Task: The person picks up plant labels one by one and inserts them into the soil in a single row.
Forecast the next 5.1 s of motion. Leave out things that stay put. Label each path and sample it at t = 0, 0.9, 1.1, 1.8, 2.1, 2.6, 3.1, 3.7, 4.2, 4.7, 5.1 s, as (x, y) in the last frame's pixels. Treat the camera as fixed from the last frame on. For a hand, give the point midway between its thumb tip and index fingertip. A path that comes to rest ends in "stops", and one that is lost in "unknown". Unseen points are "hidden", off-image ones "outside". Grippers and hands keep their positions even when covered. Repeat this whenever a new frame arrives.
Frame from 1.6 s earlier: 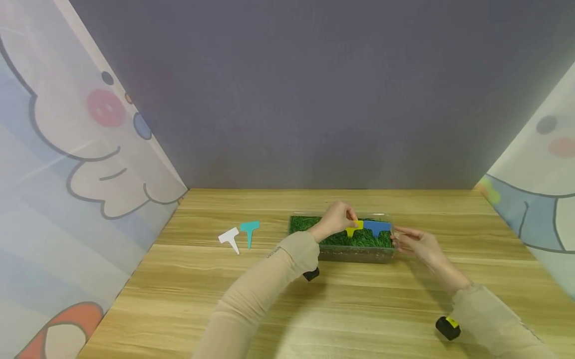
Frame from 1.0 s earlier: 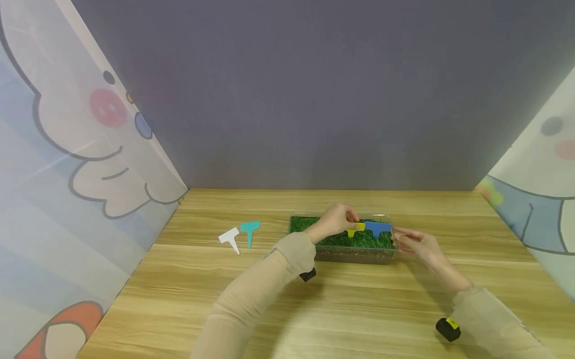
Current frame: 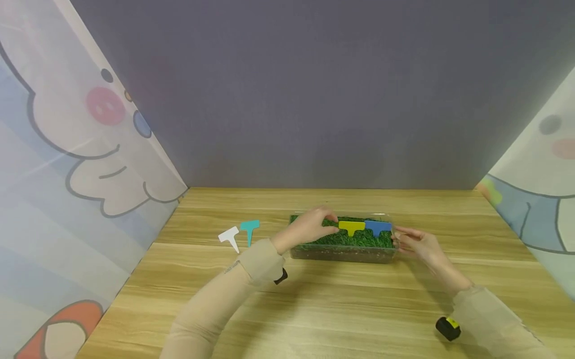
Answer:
left hand: (340, 229) (297, 224) (287, 223) (254, 226) (245, 226) (233, 230) (230, 234) (228, 237) stops

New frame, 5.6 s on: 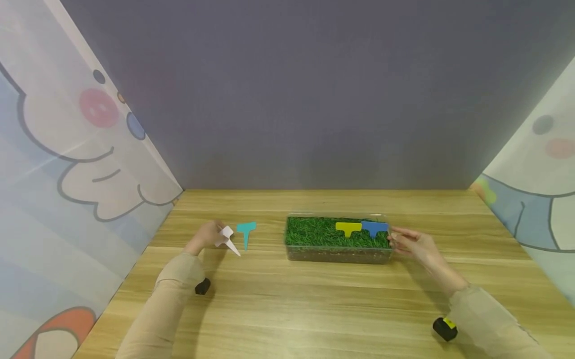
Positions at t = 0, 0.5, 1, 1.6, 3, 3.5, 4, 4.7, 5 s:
white T-shaped plant label: (227, 238) (231, 238) (238, 236) (249, 227) (291, 211) (303, 212) (314, 216) (322, 220) (322, 221)
left hand: (220, 238) (226, 233) (234, 230) (246, 222) (291, 205) (307, 207) (319, 210) (329, 216) (330, 218)

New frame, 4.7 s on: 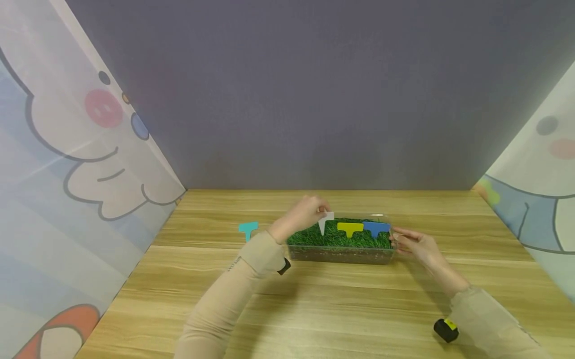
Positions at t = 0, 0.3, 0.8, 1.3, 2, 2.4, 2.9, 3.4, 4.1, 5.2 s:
left hand: (330, 216) (331, 218) (332, 223) (332, 224) (332, 225) (333, 226) (334, 225) (333, 226) (329, 221) (296, 218)

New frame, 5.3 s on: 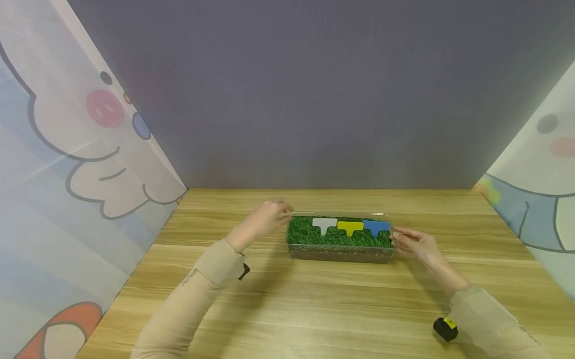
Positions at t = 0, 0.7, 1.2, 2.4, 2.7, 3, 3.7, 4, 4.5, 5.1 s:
left hand: (291, 217) (270, 221) (257, 225) (250, 231) (251, 230) (249, 231) stops

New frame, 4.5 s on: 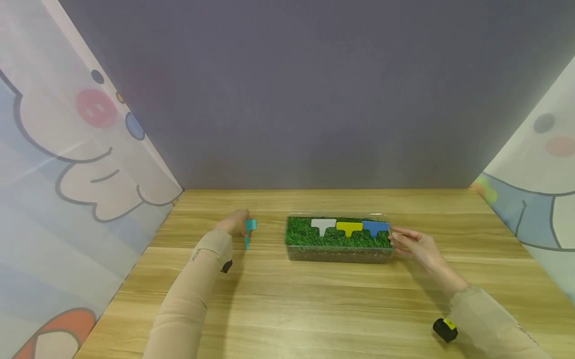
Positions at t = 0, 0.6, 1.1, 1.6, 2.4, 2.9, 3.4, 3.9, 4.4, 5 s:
teal T-shaped plant label: (250, 229) (242, 230) (247, 224) (253, 220) (268, 213) (278, 211) (288, 212) (294, 215) (297, 219) (299, 223)
left hand: (244, 233) (243, 229) (248, 223) (255, 219) (269, 212) (278, 210) (288, 211) (293, 215) (297, 219) (299, 224)

